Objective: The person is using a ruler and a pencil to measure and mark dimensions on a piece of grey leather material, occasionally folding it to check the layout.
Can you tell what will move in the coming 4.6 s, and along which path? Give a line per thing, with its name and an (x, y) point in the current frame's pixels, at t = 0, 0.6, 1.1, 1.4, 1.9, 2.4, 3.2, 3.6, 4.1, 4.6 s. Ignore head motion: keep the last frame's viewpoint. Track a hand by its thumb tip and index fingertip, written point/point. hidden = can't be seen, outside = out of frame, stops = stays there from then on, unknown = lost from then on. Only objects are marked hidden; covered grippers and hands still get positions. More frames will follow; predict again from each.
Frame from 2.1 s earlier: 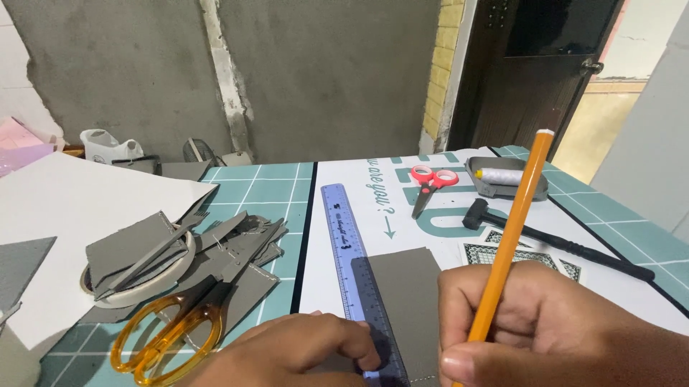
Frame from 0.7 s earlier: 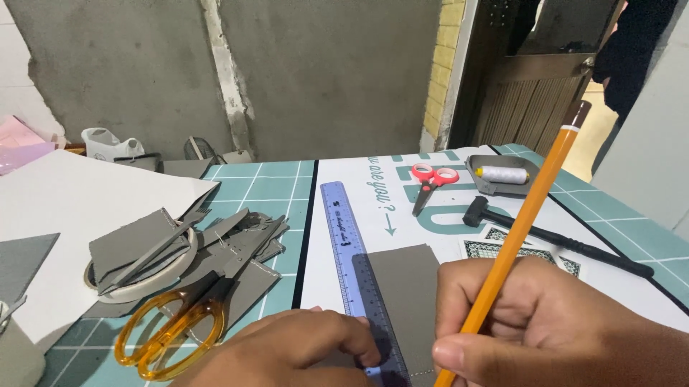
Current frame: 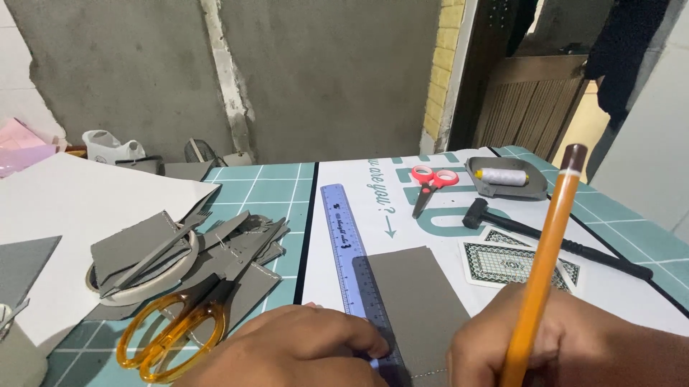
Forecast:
orange pencil: (535, 296) (530, 294) (524, 290) (523, 289) (510, 245) (510, 250) (509, 246) stops
left hand: outside outside outside outside outside outside outside outside/(386, 377) outside outside
right hand: outside outside outside outside (420, 326)/(424, 336) (419, 334)/(421, 344) (420, 331)/(425, 342) (421, 326)/(426, 335) (418, 329)/(423, 337) (418, 332)/(423, 341)

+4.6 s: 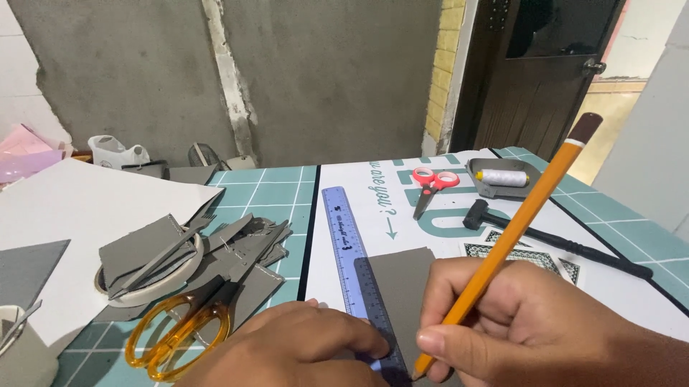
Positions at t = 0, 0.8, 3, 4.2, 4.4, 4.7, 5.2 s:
orange pencil: (504, 247) (502, 245) hidden (449, 246) (450, 273) (461, 305) (446, 277)
blue plastic ruler: (357, 279) (357, 280) (359, 335) outside outside outside outside
grey leather panel with stitched pockets: (406, 326) (405, 327) (420, 381) outside outside outside outside

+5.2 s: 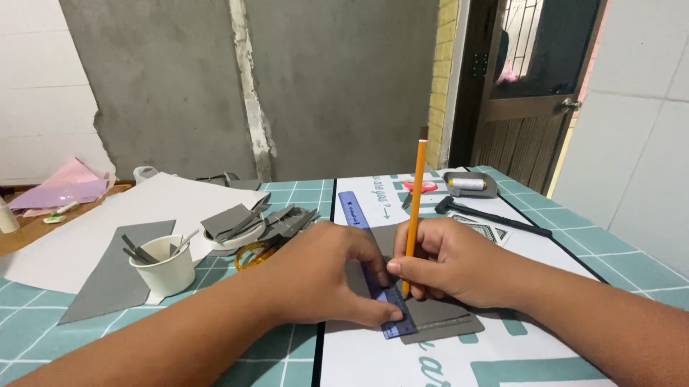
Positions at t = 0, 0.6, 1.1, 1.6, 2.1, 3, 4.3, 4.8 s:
orange pencil: (415, 214) (416, 199) (411, 225) (409, 216) (413, 198) (409, 226) (411, 204) (408, 227)
right hand: (388, 265)/(400, 269) (387, 247)/(394, 256) (392, 283)/(400, 287) (387, 269)/(395, 273) (386, 247)/(389, 252) (391, 287)/(396, 292) (385, 255)/(389, 263) (392, 287)/(396, 290)

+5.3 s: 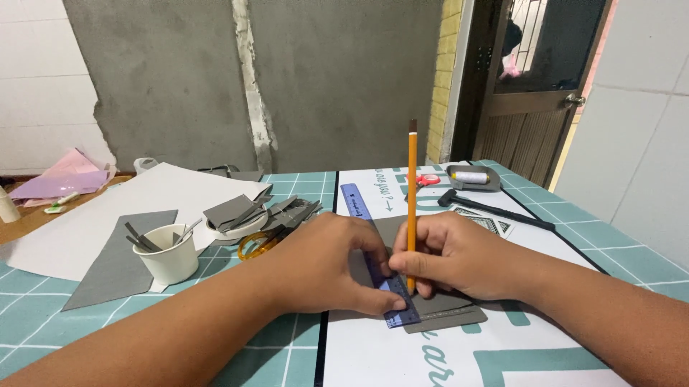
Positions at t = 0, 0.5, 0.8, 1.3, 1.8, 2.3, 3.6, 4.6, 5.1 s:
orange pencil: (412, 209) (418, 191) (417, 191) (441, 211) (445, 269) (480, 191) (520, 218) (529, 215) (536, 211)
blue plastic ruler: (372, 256) (374, 255) (374, 256) (326, 248) (323, 242) stops
grey leather panel with stitched pockets: (421, 284) (418, 279) (418, 279) (419, 271) (423, 275) (435, 279) (383, 234) (370, 252) (377, 263)
left hand: (400, 308)/(383, 282) (399, 308)/(385, 281) (400, 309)/(386, 282) (346, 279)/(343, 258) (389, 256)/(381, 237) (392, 248)/(381, 193) (376, 226)/(376, 210) (382, 250)/(384, 227) (387, 263)/(385, 238)
right hand: (392, 262)/(396, 269) (391, 241)/(394, 246) (390, 242)/(392, 247) (422, 195)/(406, 211) (407, 265)/(414, 242) (447, 177)/(444, 191) (429, 224)/(415, 216) (431, 243)/(414, 232) (445, 241)/(433, 240)

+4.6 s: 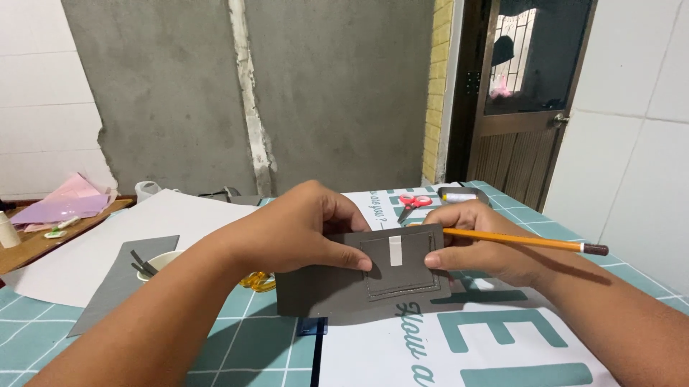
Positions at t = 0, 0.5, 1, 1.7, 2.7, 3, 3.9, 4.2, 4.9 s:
orange pencil: (508, 238) (514, 234) (509, 230) (523, 188) (466, 270) stops
blue plastic ruler: (311, 325) (311, 325) (311, 325) (311, 325) (329, 243) (357, 235) (344, 247) stops
grey leather panel with stitched pockets: (363, 274) (369, 285) (368, 291) (370, 320) stops
small grey leather rectangle: (227, 235) (227, 235) (227, 235) (227, 235) (227, 235) (227, 235) hidden hidden (221, 218)
left hand: (372, 273)/(374, 251) (377, 286)/(376, 261) (376, 284)/(376, 265) (381, 295)/(376, 297) (326, 267)/(311, 262) (332, 261)/(329, 257) (238, 226)/(241, 222) (230, 241)/(237, 224) (206, 203)/(213, 182)
right hand: (419, 265)/(404, 254) (431, 263)/(422, 262) (435, 263)/(424, 263) (472, 176)/(444, 180) (459, 194)/(458, 198) (466, 222)/(470, 220) (447, 223)/(442, 222) stops

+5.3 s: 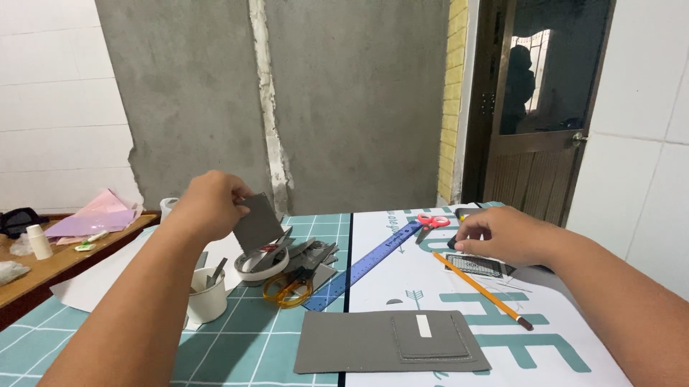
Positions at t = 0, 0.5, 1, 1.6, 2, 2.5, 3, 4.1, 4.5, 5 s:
grey leather panel with stitched pockets: (390, 342) (390, 342) (390, 342) (390, 342) (389, 337) (387, 326) (381, 324) stops
small grey leather rectangle: (257, 223) (367, 212) (438, 221) (428, 241) (433, 259) (427, 302) (421, 355) stops
left hand: (240, 209)/(245, 195) (353, 217)/(354, 213) (410, 309)/(391, 258) (416, 339)/(401, 309) (415, 344)/(410, 301) (409, 332)/(414, 282) (403, 324)/(404, 287) (400, 329)/(403, 317) (395, 302)/(402, 301) (382, 288)/(388, 290)
right hand: (461, 243)/(457, 243) (424, 235)/(410, 225) (467, 199)/(442, 209) (443, 236)/(422, 215) (441, 248)/(428, 249) (448, 283)/(421, 297) (431, 275)/(410, 289) (475, 234)/(475, 239) (445, 238)/(432, 234) (485, 245)/(490, 250)

